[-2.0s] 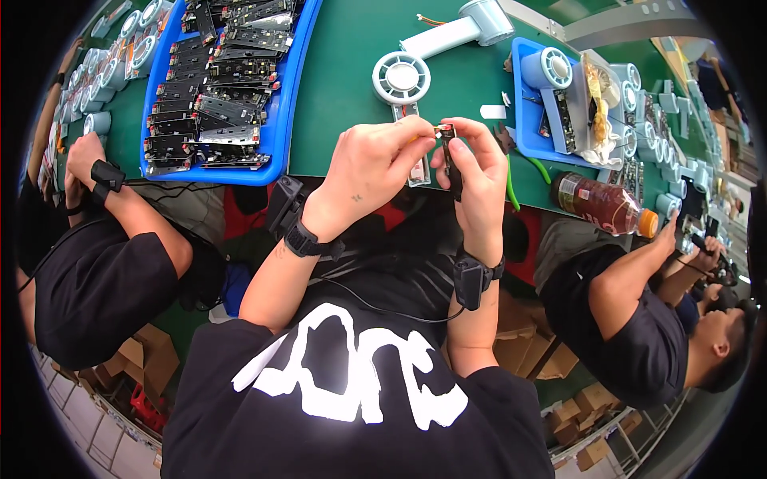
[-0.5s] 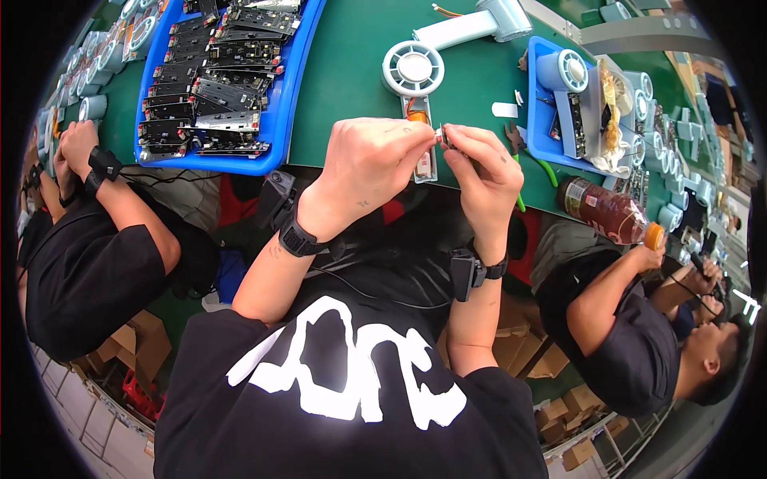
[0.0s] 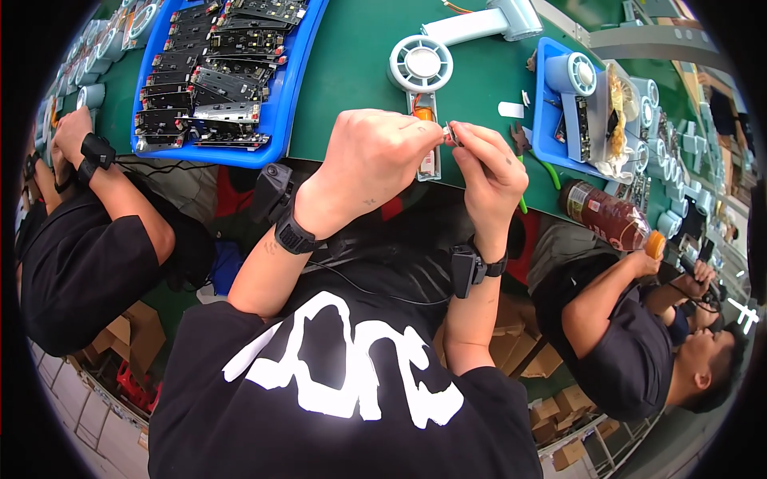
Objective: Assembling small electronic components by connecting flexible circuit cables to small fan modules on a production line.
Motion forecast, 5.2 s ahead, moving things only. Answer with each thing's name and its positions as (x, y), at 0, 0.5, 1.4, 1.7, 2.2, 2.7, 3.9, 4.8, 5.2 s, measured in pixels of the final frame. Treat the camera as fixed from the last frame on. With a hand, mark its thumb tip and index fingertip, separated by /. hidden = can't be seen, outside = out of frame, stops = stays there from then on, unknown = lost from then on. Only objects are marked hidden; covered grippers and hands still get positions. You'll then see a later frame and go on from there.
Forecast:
light blue handheld fan body with open handle: (422, 96) (422, 96) (422, 96) (422, 96) (422, 96) (422, 96) (406, 91) (411, 99) (411, 99)
narrow black circuit board: (453, 135) (451, 136) (460, 138) (461, 145) (459, 151) (477, 140) (450, 128) (441, 133) (440, 133)
left hand: (431, 140)/(431, 136) (430, 139)/(431, 131) (442, 143)/(439, 133) (444, 142)/(450, 123) (443, 152)/(448, 136) (405, 122)/(406, 98) (412, 113)/(413, 108) (419, 124)/(421, 118) (420, 129)/(415, 123)
right hand: (455, 146)/(454, 126) (455, 143)/(454, 123) (462, 146)/(460, 126) (460, 153)/(459, 131) (459, 157)/(455, 136) (482, 126)/(474, 103) (446, 134)/(451, 108) (438, 147)/(442, 122) (438, 147)/(442, 123)

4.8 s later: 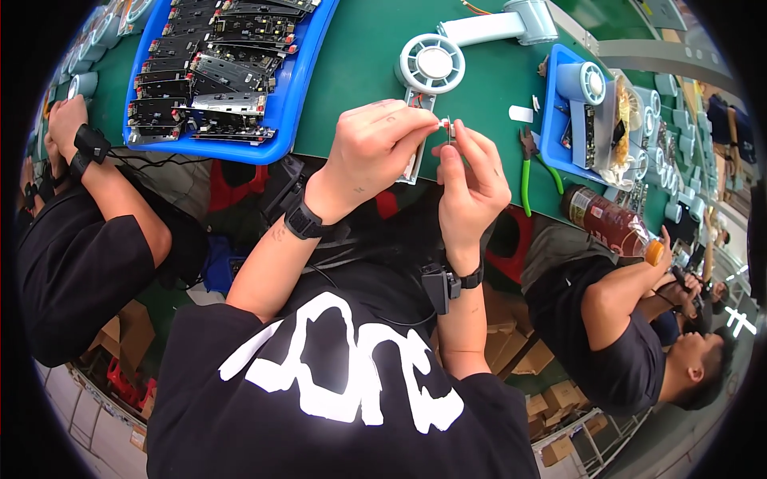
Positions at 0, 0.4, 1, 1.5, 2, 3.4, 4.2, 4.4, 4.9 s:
narrow black circuit board: (452, 134) (451, 134) (452, 134) (447, 141) (441, 117) (440, 123) (439, 134) (434, 128) (431, 134)
left hand: (431, 124)/(435, 118) (432, 129)/(429, 123) (434, 128)/(446, 114) (431, 138)/(442, 129) (421, 135)/(421, 102) (412, 120)/(416, 111) (408, 128)/(415, 107) (400, 135)/(407, 108) (390, 135)/(415, 106)
right hand: (448, 147)/(454, 123) (448, 148)/(454, 124) (456, 143)/(457, 118) (452, 154)/(446, 133) (446, 138)/(445, 109) (431, 134)/(448, 114) (423, 128)/(439, 107) (425, 126)/(443, 107) (419, 128)/(436, 112)

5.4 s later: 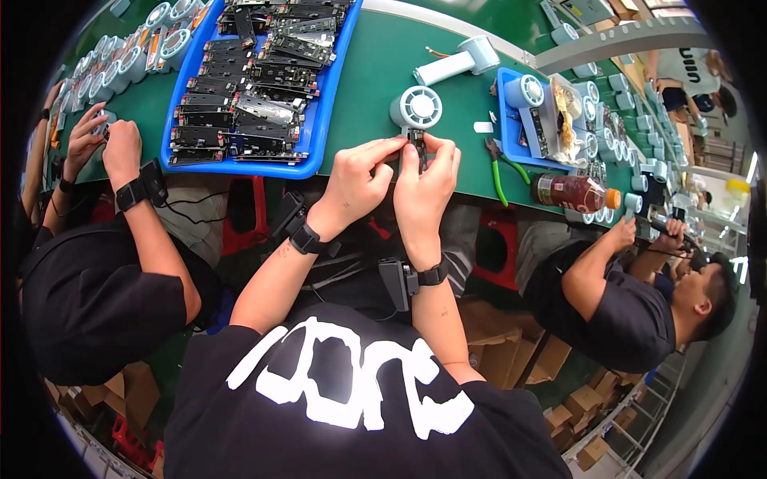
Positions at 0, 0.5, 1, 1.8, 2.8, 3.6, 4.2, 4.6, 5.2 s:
light blue handheld fan body with open handle: (415, 128) (413, 126) (412, 117) outside outside stops
narrow black circuit board: (418, 150) (412, 143) (410, 128) hidden hidden hidden hidden hidden hidden
light blue handheld fan body with open handle: hidden hidden hidden outside outside (393, 113) stops
narrow black circuit board: hidden hidden hidden hidden hidden (255, 128) (343, 219) (364, 209) (365, 168)
left hand: (383, 163)/(400, 140) (374, 158)/(396, 137) (367, 145)/(374, 121) (365, 147)/(370, 125) (388, 148)/(390, 127) (263, 139)/(260, 130) (344, 203)/(347, 189) (343, 205)/(348, 190) (390, 162)/(381, 138)
right hand: (409, 149)/(425, 140) (396, 150)/(418, 135) (401, 137)/(437, 124) (433, 8)/(461, 3) outside (370, 93)/(401, 82) (356, 208)/(354, 180) (382, 221)/(385, 207) (412, 134)/(411, 114)

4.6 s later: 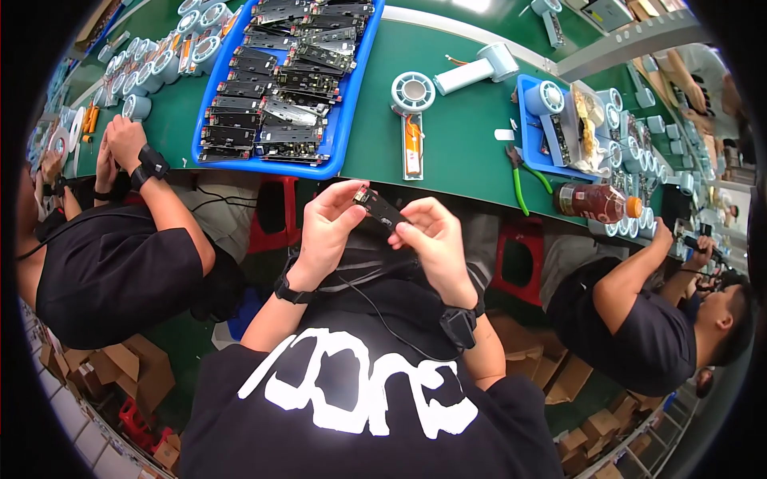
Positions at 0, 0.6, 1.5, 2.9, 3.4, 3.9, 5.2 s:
narrow black circuit board: (382, 211) (383, 170) (394, 135) (400, 138) (401, 138) stops
left hand: (362, 206)/(368, 192) (408, 165)/(399, 142) (387, 132)/(398, 115) (395, 135)/(406, 122) (393, 134)/(407, 124) (395, 135)/(409, 124) (400, 136)/(416, 122)
right hand: (400, 224)/(403, 210) (430, 138)/(428, 119) (414, 128)/(412, 119) (410, 127)/(409, 120) (411, 129)/(408, 123) (411, 129)/(411, 123) (411, 131)/(419, 129)

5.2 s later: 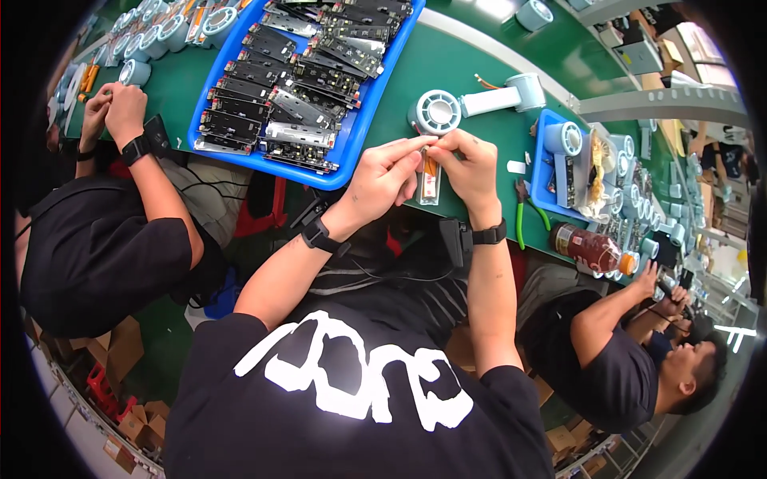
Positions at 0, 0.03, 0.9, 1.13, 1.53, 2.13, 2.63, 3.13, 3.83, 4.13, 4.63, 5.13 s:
narrow black circuit board: (423, 156) (423, 155) (428, 158) (431, 160) (412, 150) (474, 183) (472, 179) (461, 176) (466, 177) stops
left hand: (417, 152)/(436, 140) (417, 152)/(436, 139) (418, 155)/(436, 141) (423, 162)/(444, 142) (412, 159)/(423, 139) (427, 171)/(437, 147) (443, 160)/(448, 149) (449, 166)/(450, 158) stops
right hand: (428, 147)/(436, 147) (428, 145)/(436, 144) (430, 155)/(437, 149) (430, 157)/(440, 148) (449, 156)/(457, 142) (458, 191)/(479, 150) (468, 173)/(468, 146) (457, 182)/(462, 158) stops

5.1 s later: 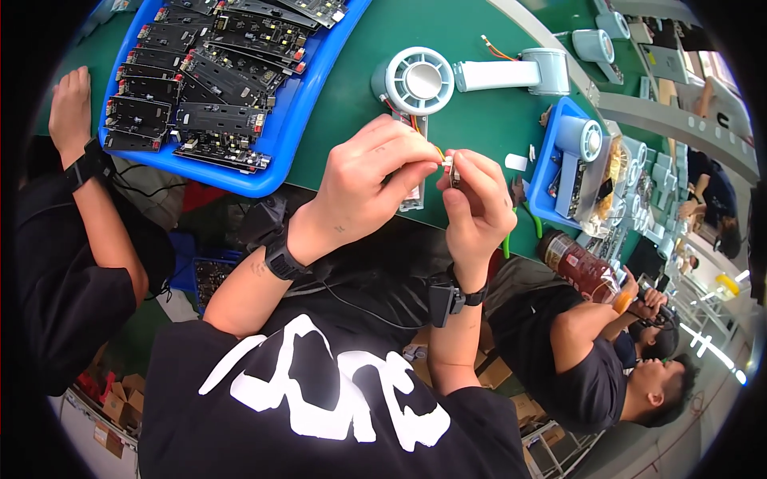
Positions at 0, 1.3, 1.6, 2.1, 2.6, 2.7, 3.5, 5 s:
narrow black circuit board: (454, 175) (466, 160) (447, 154) (451, 158) (452, 158) (453, 161) (449, 172) (457, 168)
left hand: (429, 165)/(430, 154) (396, 143)/(378, 106) (396, 110)/(382, 94) (409, 130)/(403, 117) (431, 149)/(437, 144) (430, 151)/(436, 146) (428, 163)/(434, 157) (437, 162)/(435, 154)
right hand: (437, 185)/(452, 156) (478, 149)/(477, 120) (470, 139)/(466, 114) (475, 140)/(475, 120) (443, 171)/(460, 148) (442, 175)/(461, 151) (435, 185)/(453, 162) (449, 181)/(463, 159)

